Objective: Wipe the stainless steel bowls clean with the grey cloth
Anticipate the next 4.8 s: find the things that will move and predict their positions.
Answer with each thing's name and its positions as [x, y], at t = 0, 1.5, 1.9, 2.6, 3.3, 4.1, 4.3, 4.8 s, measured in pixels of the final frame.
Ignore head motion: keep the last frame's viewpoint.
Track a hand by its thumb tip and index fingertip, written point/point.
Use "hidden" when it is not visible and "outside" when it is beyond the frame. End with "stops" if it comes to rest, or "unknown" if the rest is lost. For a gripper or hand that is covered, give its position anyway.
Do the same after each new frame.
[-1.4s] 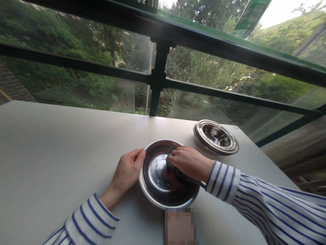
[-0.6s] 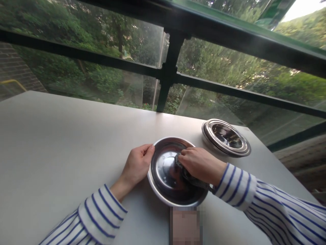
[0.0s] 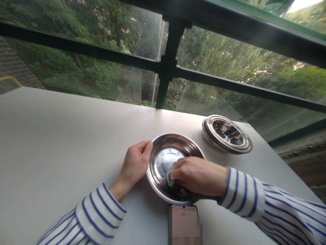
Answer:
stainless steel bowl: [176, 168] [175, 166] [174, 165] [176, 164] [174, 163] [172, 161] stops
grey cloth: [176, 182] [170, 176] [175, 159] [171, 163] [172, 156] [168, 155] [165, 168] [167, 155]
left hand: [155, 143]/[157, 150] [155, 143]/[157, 150] [153, 143]/[157, 148] [153, 143]/[155, 148] [152, 142]/[154, 146] [150, 141]/[152, 148] stops
right hand: [175, 179]/[177, 183] [169, 169]/[169, 174] [172, 153]/[172, 157] [164, 146]/[161, 147] [170, 146]/[167, 148] [166, 151]/[167, 154] [164, 158]/[165, 161] [164, 156]/[164, 158]

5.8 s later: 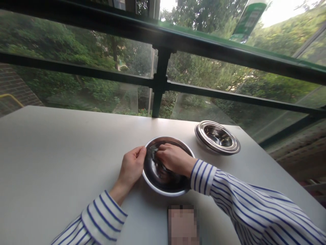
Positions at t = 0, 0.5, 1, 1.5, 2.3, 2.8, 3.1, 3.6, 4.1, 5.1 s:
stainless steel bowl: [169, 166] [164, 165] [165, 163] [166, 162] [166, 162] [165, 159] [166, 161] [166, 161] [166, 161] [170, 161]
grey cloth: [160, 160] [160, 156] [165, 158] [169, 157] [164, 177] [152, 159] [163, 177] [157, 177] [151, 163] [166, 154]
right hand: [160, 158]/[161, 161] [161, 154]/[161, 156] [166, 153]/[165, 156] [169, 154]/[169, 156] [165, 173]/[163, 177] [152, 156]/[147, 157] [162, 176]/[157, 177] [156, 174]/[152, 175] [152, 160]/[149, 161] [164, 151]/[163, 154]

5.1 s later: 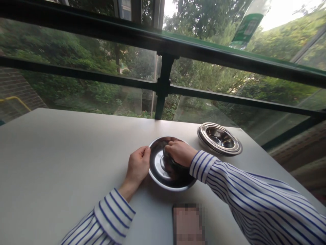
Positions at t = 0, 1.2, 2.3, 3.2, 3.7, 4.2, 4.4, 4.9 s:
grey cloth: [169, 157] [165, 160] [157, 156] [157, 156] [170, 154] [159, 154] [158, 156] [154, 147]
left hand: [151, 148]/[153, 154] [151, 148]/[154, 155] [150, 147]/[153, 154] [151, 148]/[153, 155] [149, 146]/[152, 153] [150, 148]/[155, 144] [148, 146]/[153, 144] [152, 156]/[156, 153]
right hand: [167, 154]/[166, 156] [162, 159]/[162, 162] [161, 156]/[158, 156] [163, 155]/[159, 155] [168, 153]/[162, 151] [157, 166]/[155, 149] [162, 166]/[154, 148] [158, 154]/[147, 145]

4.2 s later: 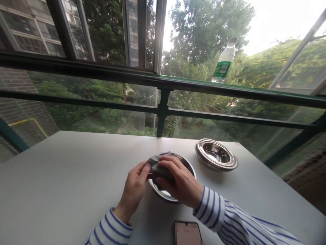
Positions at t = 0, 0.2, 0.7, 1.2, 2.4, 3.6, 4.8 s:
stainless steel bowl: [173, 177] [173, 177] [174, 179] [175, 184] [175, 183] [169, 183] [172, 180]
grey cloth: [160, 169] [160, 171] [157, 163] [157, 170] [170, 159] [195, 182] [150, 179]
left hand: [153, 164]/[157, 160] [152, 162]/[156, 160] [154, 172]/[159, 169] [157, 174]/[162, 168] [157, 175]/[160, 169] [153, 171]/[156, 166] [148, 165]/[154, 167]
right hand: [159, 180]/[157, 164] [163, 181]/[156, 163] [160, 170]/[150, 161] [163, 172]/[152, 164] [173, 166]/[164, 158] [206, 193]/[189, 180] [148, 187]/[146, 175]

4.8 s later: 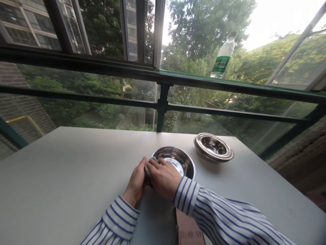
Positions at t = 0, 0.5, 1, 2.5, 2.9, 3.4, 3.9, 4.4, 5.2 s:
grey cloth: [151, 170] [159, 182] [192, 173] [203, 176] [186, 152] [186, 149] [192, 157] [192, 152] [192, 141]
left hand: [149, 158]/[154, 160] [153, 162]/[154, 160] [151, 163]/[154, 158] [153, 156]/[149, 152] [184, 140]/[184, 139] [185, 140]/[183, 141] [193, 143]/[191, 146] [195, 142]/[190, 140] [165, 128]/[161, 129]
right hand: [150, 177]/[147, 167] [160, 191]/[155, 183] [203, 179]/[188, 170] [203, 165]/[198, 156] [196, 150]/[187, 134] [203, 142]/[197, 137] [210, 140]/[207, 130] [195, 149]/[190, 144] [230, 138]/[225, 138]

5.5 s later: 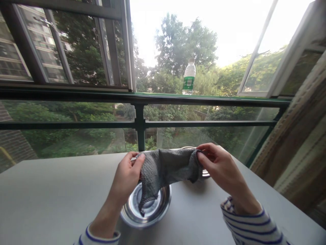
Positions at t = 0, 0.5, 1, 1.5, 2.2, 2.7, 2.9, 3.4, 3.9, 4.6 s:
stainless steel bowl: [145, 198] [145, 198] [145, 198] [145, 198] [145, 198] [145, 193] [145, 193] [144, 185] [145, 180] [146, 168]
grey cloth: [167, 168] [160, 169] [167, 180] [162, 172] [177, 180] [185, 186] [186, 188] [187, 193] [186, 192] [155, 164]
left hand: [147, 154]/[144, 157] [157, 161]/[155, 153] [161, 168]/[159, 164] [157, 162]/[158, 156] [154, 160]/[154, 155] [159, 221]/[161, 210] [156, 221]/[160, 213] [152, 206]/[155, 199] [144, 173]/[146, 173] [144, 155]/[148, 155]
right hand: [196, 153]/[194, 152] [173, 174]/[163, 165] [177, 166]/[168, 159] [168, 176]/[166, 151] [173, 173]/[168, 163] [188, 183]/[183, 166] [189, 183]/[184, 166] [185, 179]/[182, 169] [190, 175]/[181, 174] [155, 178]/[150, 161]

